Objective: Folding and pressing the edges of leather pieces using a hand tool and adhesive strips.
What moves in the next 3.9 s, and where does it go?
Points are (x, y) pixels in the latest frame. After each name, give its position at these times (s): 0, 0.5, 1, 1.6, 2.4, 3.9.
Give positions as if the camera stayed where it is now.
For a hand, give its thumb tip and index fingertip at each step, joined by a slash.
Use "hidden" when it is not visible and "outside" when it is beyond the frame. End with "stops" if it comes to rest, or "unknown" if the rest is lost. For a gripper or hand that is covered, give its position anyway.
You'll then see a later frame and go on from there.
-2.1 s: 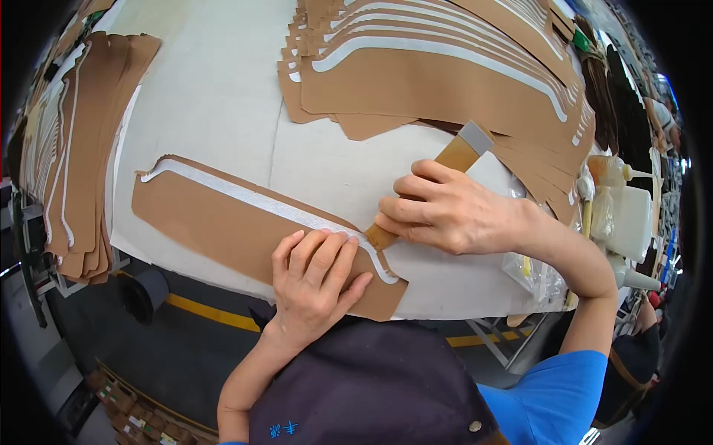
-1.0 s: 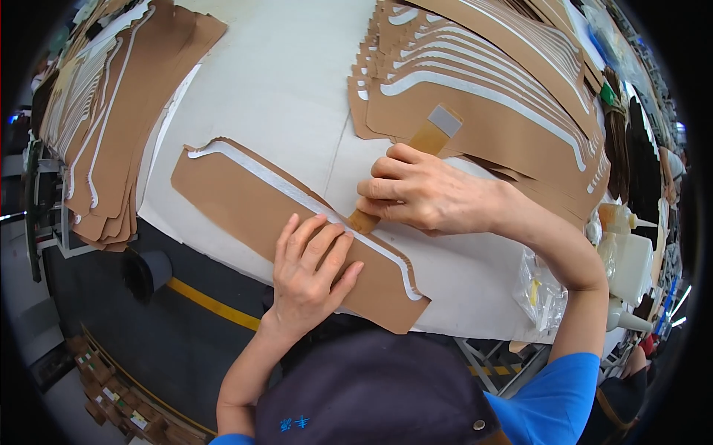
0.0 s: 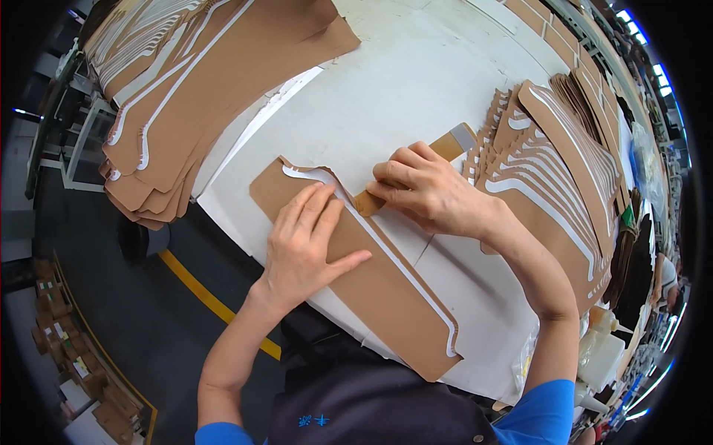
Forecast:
flat wooden folding tool with grey tape: (416, 169) (406, 187) (397, 176) (387, 157) (346, 140) (528, 326)
tan leather piece with white strip: (354, 267) (359, 290) (355, 288) (353, 285) (352, 284) (370, 283)
left hand: (361, 251)/(337, 202) (366, 274)/(347, 231) (368, 279)/(347, 231) (360, 277)/(342, 230) (353, 277)/(340, 232) (326, 212)/(323, 199)
right hand: (399, 208)/(378, 194) (396, 222)/(373, 207) (390, 214)/(370, 201) (384, 202)/(363, 195) (352, 193)/(335, 192) (516, 318)/(528, 303)

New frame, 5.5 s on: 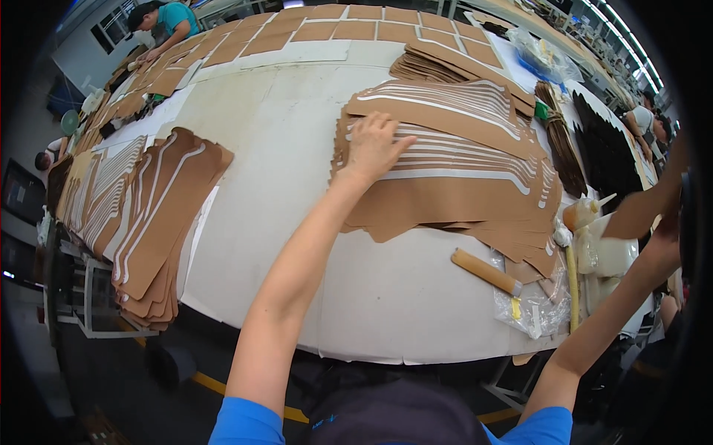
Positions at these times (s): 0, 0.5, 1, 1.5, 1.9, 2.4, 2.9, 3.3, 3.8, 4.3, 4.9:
tan leather piece with white strip: (646, 206) (378, 307) (329, 297) (336, 296) (337, 298) (336, 301) (336, 297) (332, 297) (365, 308) (358, 308) (344, 308)
left hand: (413, 140)/(395, 117) (330, 296)/(339, 287) (362, 283)/(368, 265) (411, 295)/(413, 290) (418, 296)/(420, 293) (413, 297)/(421, 300) (395, 311)/(405, 296) (399, 309)/(413, 291) (320, 303)/(323, 288) (288, 284)/(281, 263) (288, 289)/(277, 270)

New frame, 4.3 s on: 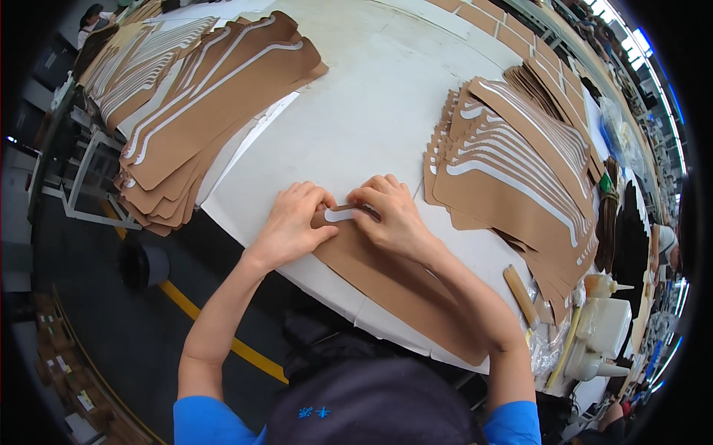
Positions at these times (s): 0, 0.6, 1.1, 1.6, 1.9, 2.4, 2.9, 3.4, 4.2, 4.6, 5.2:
flat wooden folding tool with grey tape: (520, 296) (520, 296) (520, 296) (520, 296) (520, 296) (520, 296) (515, 296) (491, 305) (491, 297) (489, 286) (484, 270)
tan leather piece with white strip: (399, 284) (387, 279) (389, 280) (392, 275) (391, 277) (395, 279) (369, 258) (362, 263) (359, 266) stops
left hand: (330, 232)/(330, 205) (330, 237)/(327, 213) (319, 233)/(325, 208) (319, 234)/(331, 208) (318, 236)/(332, 210) (308, 214)/(316, 203) (364, 213)/(367, 203) (423, 315)/(435, 296) (417, 321)/(433, 302) (416, 322)/(432, 299) (415, 322)/(425, 297)
right hand: (357, 215)/(353, 203) (345, 213)/(340, 209) (356, 220)/(336, 214) (373, 217)/(355, 211) (377, 222)/(351, 215) (414, 225)/(399, 201) (502, 295)/(512, 275) (467, 320)/(462, 299) (467, 317)/(461, 296) (466, 311)/(460, 293) (462, 302)/(459, 289)

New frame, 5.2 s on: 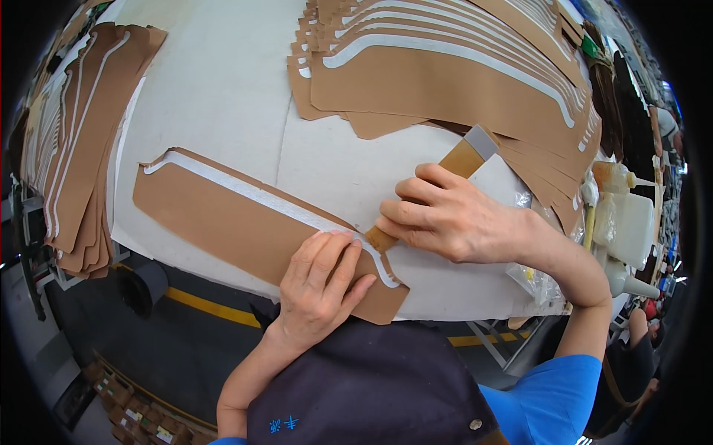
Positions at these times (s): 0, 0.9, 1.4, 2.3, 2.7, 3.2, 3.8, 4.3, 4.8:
flat wooden folding tool with grey tape: (432, 188) (374, 155) (316, 130) (213, 100) (223, 118) (218, 115) (196, 118) (344, 120) (511, 194)
tan leather piece with white strip: (262, 231) (257, 236) (253, 230) (237, 225) (254, 244) (256, 252) (253, 250) (266, 252) (296, 258)
left hand: (362, 275)/(357, 244) (316, 253)/(306, 222) (278, 229)/(266, 201) (238, 199)/(194, 167) (262, 229)/(215, 195) (252, 231)/(212, 202) (249, 232)/(213, 202) (238, 225)/(211, 202) (240, 214)/(238, 192)
right hand: (415, 238)/(404, 222) (363, 209)/(346, 200) (326, 181)/(299, 176) (247, 134)/(216, 140) (258, 155)/(220, 157) (244, 159)/(217, 161) (221, 161)/(207, 166) (340, 152)/(308, 123) (499, 191)/(506, 167)

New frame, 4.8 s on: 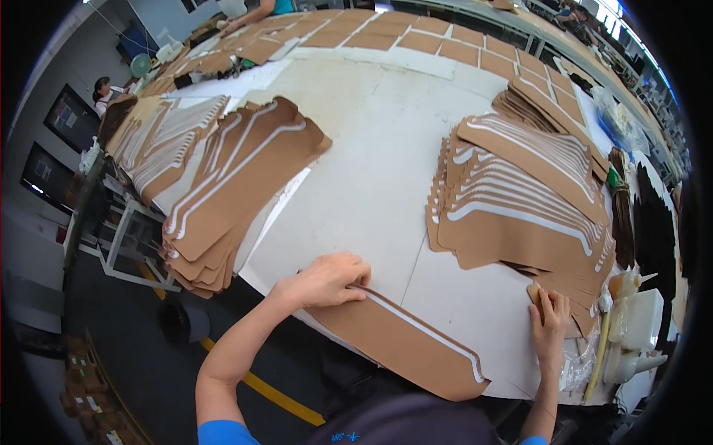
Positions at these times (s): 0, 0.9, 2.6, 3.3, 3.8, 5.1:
tan leather piece with white strip: (396, 339) (248, 179) stops
tan leather piece with white strip: (535, 161) (536, 168) (508, 298) (419, 301) (450, 308) (412, 295)
left hand: (362, 299)/(364, 284) (361, 178)/(360, 163) (485, 221)/(490, 261) (378, 269)/(383, 261) (408, 280)/(398, 283) (468, 313)/(474, 309)
right hand: (537, 309)/(544, 290) (475, 151)/(481, 144) (480, 344)/(491, 328) (478, 316)/(485, 290) (488, 304)/(497, 277) (485, 322)/(489, 316)

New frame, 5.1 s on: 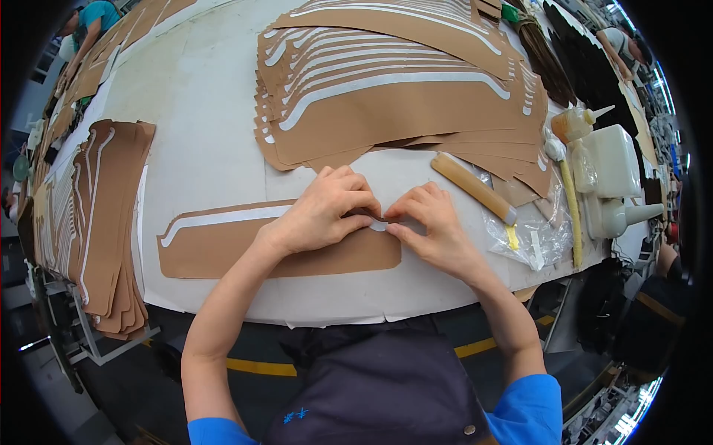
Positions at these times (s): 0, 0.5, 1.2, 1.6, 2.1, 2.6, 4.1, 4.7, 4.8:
tan leather piece with white strip: (281, 239) (282, 240) (286, 241) (286, 240) (279, 241) (277, 240) (276, 241) (310, 252) (312, 251)
left hand: (368, 226)/(373, 218) (365, 221)/(371, 216) (364, 221)/(372, 220) (365, 219)/(372, 220) (348, 240)/(356, 227) (357, 239)/(359, 217) (344, 245)/(347, 230) (240, 247)/(212, 220) (242, 247)/(218, 222)
right hand: (396, 227)/(396, 219) (389, 225)/(388, 221) (390, 226)/(385, 223) (398, 228)/(386, 222) (388, 235)/(382, 221) (389, 234)/(374, 206) (418, 233)/(402, 220) (263, 210)/(258, 194) (248, 218)/(244, 198)

